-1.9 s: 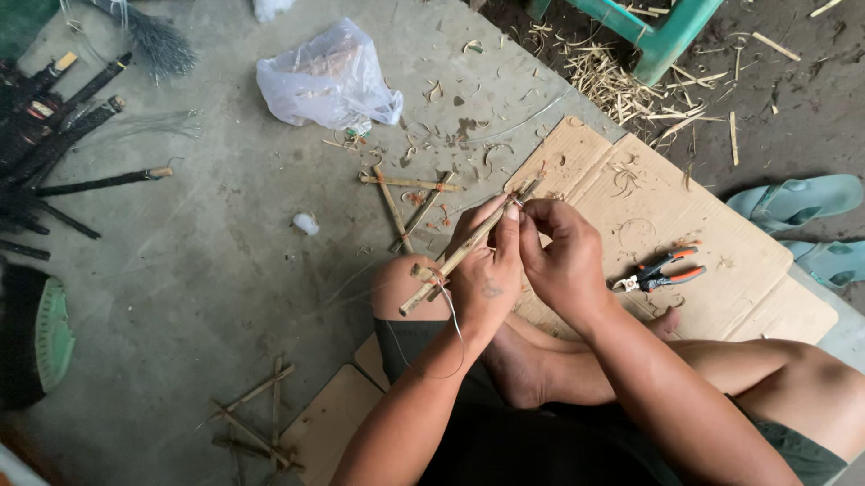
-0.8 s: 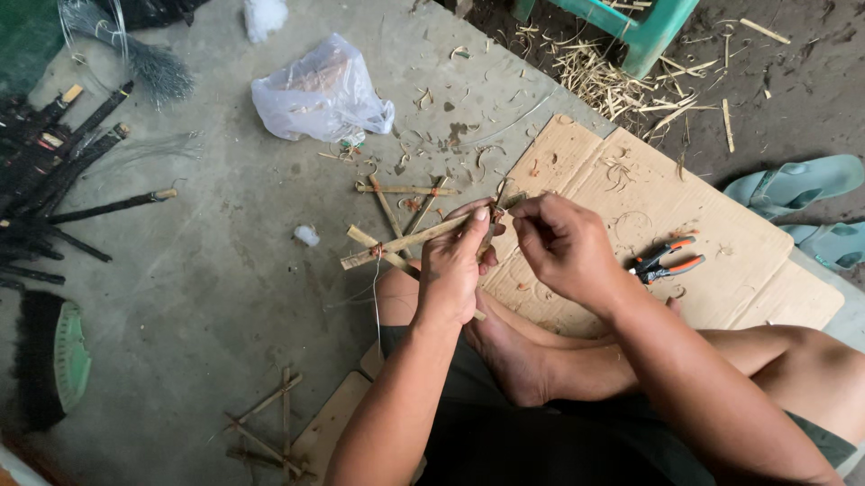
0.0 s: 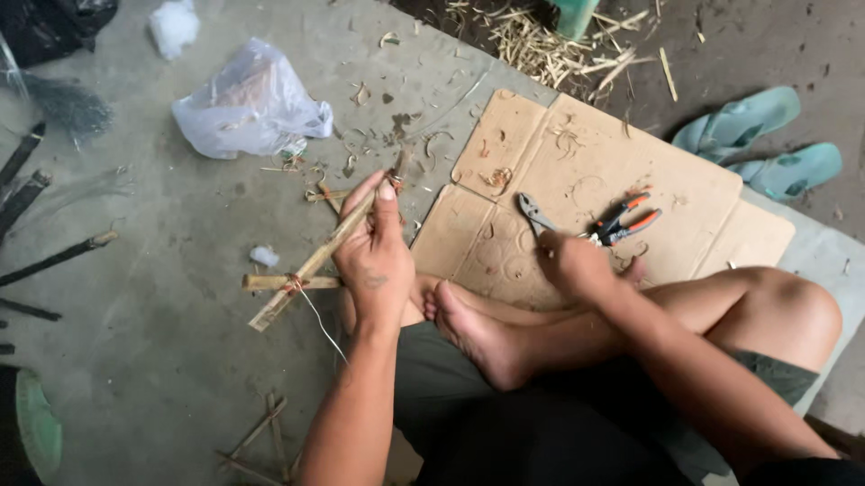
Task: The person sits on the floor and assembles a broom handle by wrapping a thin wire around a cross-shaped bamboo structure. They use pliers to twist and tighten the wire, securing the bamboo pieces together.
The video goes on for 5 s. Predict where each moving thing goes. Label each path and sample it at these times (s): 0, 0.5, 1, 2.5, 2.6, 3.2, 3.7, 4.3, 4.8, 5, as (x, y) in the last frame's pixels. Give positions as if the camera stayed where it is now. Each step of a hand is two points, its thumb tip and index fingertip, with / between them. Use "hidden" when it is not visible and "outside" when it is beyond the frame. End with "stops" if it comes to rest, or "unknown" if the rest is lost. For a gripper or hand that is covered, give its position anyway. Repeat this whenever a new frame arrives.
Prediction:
bamboo stick frame with attached wire: (324, 257) (375, 259) (371, 270) (360, 250) (359, 248) (369, 243) (370, 252) (369, 249) (374, 250) (382, 253)
gray metal pliers: (542, 227) (549, 215) (462, 262) (535, 247) (532, 247) hidden hidden hidden hidden hidden
left hand: (390, 193)/(387, 178) (415, 212)/(409, 195) (415, 224)/(411, 208) (415, 214)/(413, 204) (416, 210)/(414, 201) (428, 210)/(430, 205) (428, 207)/(430, 203) (427, 203)/(425, 198) (431, 208)/(431, 204) (434, 210)/(435, 204)
right hand: (531, 252)/(537, 245) (544, 242)/(546, 238) (484, 304)/(471, 296) (554, 274)/(541, 243) (551, 268)/(543, 240) (454, 222)/(448, 216) (443, 230)/(447, 224) (447, 226)/(448, 214) stops

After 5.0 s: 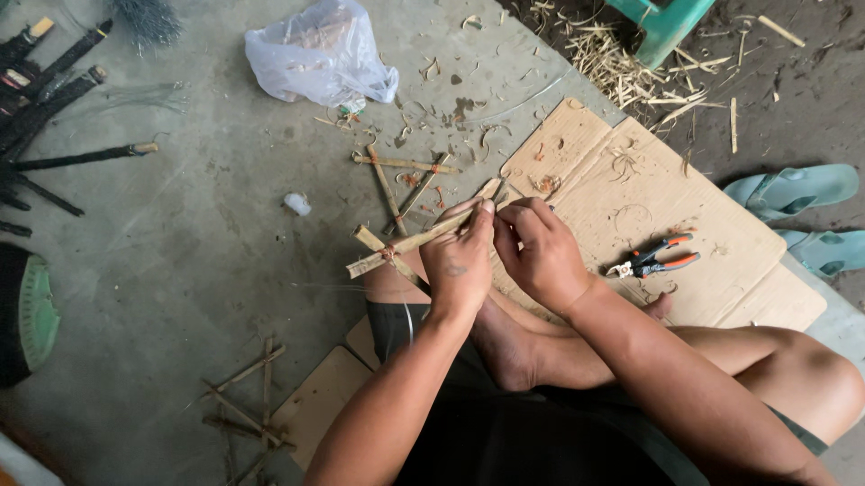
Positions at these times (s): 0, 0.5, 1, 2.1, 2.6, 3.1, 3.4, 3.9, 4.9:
bamboo stick frame with attached wire: (423, 239) (447, 257) (433, 246) (425, 244) (415, 220) (414, 216) (421, 221) (420, 222) (412, 219)
gray metal pliers: hidden hidden hidden hidden (553, 276) (574, 235) (556, 225) (537, 231) (536, 236)
left hand: (485, 206)/(485, 201) (493, 211)/(485, 195) (481, 217)/(475, 204) (485, 214)/(479, 199) (483, 193)/(475, 184) (487, 197)/(481, 185) (493, 199)/(484, 188) (493, 202)/(483, 192) (494, 202)/(488, 194)
right hand: (498, 225)/(500, 215) (504, 212)/(504, 224) (504, 228)/(504, 214) (502, 215)/(501, 226) (556, 305)/(573, 281) (574, 277)/(560, 258) (563, 270)/(557, 216) (568, 260)/(547, 192) (567, 275)/(545, 194)

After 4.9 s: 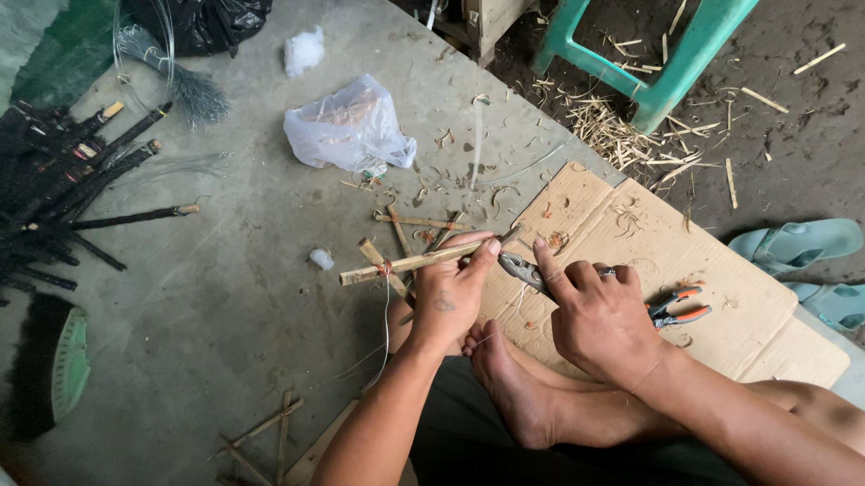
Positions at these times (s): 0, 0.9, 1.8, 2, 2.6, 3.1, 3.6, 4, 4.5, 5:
bamboo stick frame with attached wire: (422, 261) (421, 262) (425, 273) (419, 273) (422, 276) (421, 281) (435, 279) stops
gray metal pliers: (534, 277) (536, 269) (526, 268) (525, 269) (536, 297) (543, 287) (537, 273) (533, 274) stops
right hand: (564, 313)/(539, 239) (568, 301)/(550, 238) (559, 296)/(539, 237) (561, 295)/(539, 240) (539, 319)/(509, 309) (541, 322)/(529, 298) (569, 302)/(554, 241) (562, 300)/(548, 241) (561, 307)/(543, 244) (563, 308)/(541, 250)

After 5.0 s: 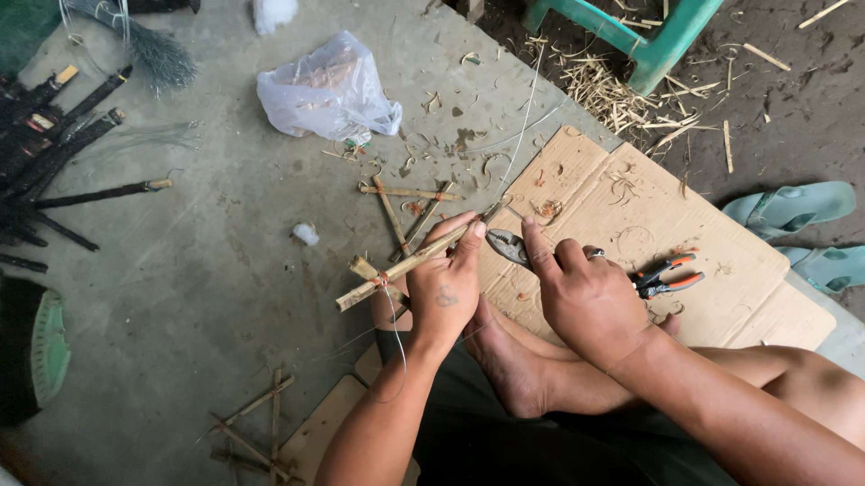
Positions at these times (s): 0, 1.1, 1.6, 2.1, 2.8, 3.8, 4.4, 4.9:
bamboo stick frame with attached wire: (415, 261) (411, 269) (425, 273) (424, 272) (424, 276) (432, 264) (441, 269) (436, 282)
gray metal pliers: (520, 251) (528, 298) (538, 267) (534, 269) (527, 271) (549, 267) (531, 265) (539, 291)
left hand: (479, 227)/(473, 216) (492, 244)/(488, 228) (495, 245)/(491, 228) (494, 243)/(489, 229) (490, 245)/(486, 230) (488, 243)/(488, 228) (487, 241)/(486, 228) (495, 250)/(497, 231)
right hand: (554, 282)/(531, 222) (536, 334)/(502, 297) (567, 307)/(549, 237) (567, 300)/(552, 234) (552, 300)/(536, 251) (556, 307)/(544, 276) (565, 296)/(548, 235) (542, 319)/(509, 311)

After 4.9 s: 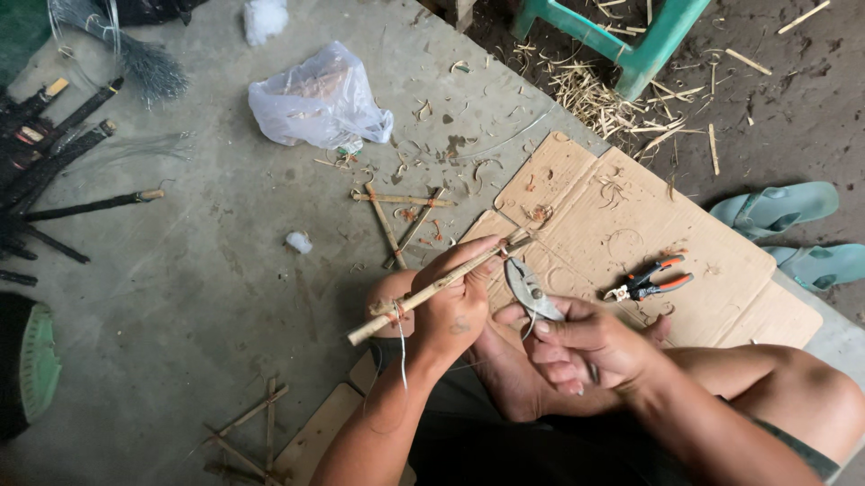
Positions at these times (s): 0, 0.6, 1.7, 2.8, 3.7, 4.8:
bamboo stick frame with attached wire: (432, 289) (435, 286) (424, 282) (312, 122) outside (547, 180)
gray metal pliers: (535, 298) (534, 274) (528, 292) (584, 292) (585, 341) (585, 341)
left hand: (491, 257)/(492, 238) (482, 249)/(484, 226) (480, 249)/(480, 232) (274, 101)/(317, 77) outside (419, 240)/(441, 238)
right hand: (538, 326)/(505, 318) (559, 312)/(544, 255) (529, 319)/(505, 306) (586, 309)/(586, 292) (541, 214)/(515, 213) (555, 195)/(562, 181)

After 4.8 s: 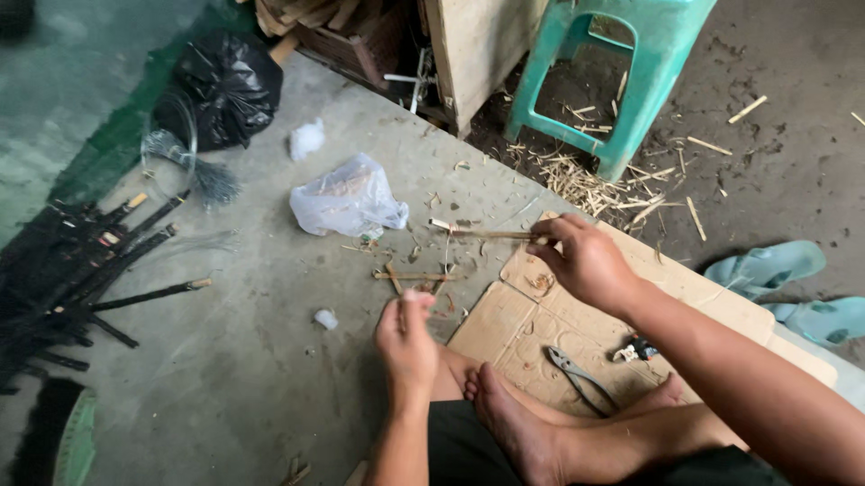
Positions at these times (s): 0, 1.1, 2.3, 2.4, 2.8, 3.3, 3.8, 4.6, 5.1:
bamboo stick frame with attached wire: (520, 236) (267, 142) (446, 288) (456, 289) (465, 286) (472, 289) (470, 294) (461, 295) (440, 285)
left hand: (420, 290)/(440, 291) (329, 147)/(317, 124) (482, 300)/(484, 304) (491, 300)/(494, 305) (501, 300)/(503, 309) (507, 304)/(505, 313) (505, 311)/(503, 315) (501, 340)/(500, 340) (480, 316)/(482, 316)
right hand: (529, 247)/(533, 236) (502, 240)/(500, 234) (584, 315)/(573, 315) (569, 313)/(554, 311) (526, 318)/(516, 323) (523, 323)/(514, 332) (525, 328)/(515, 332) (523, 320)/(526, 323) (509, 330)/(502, 334)

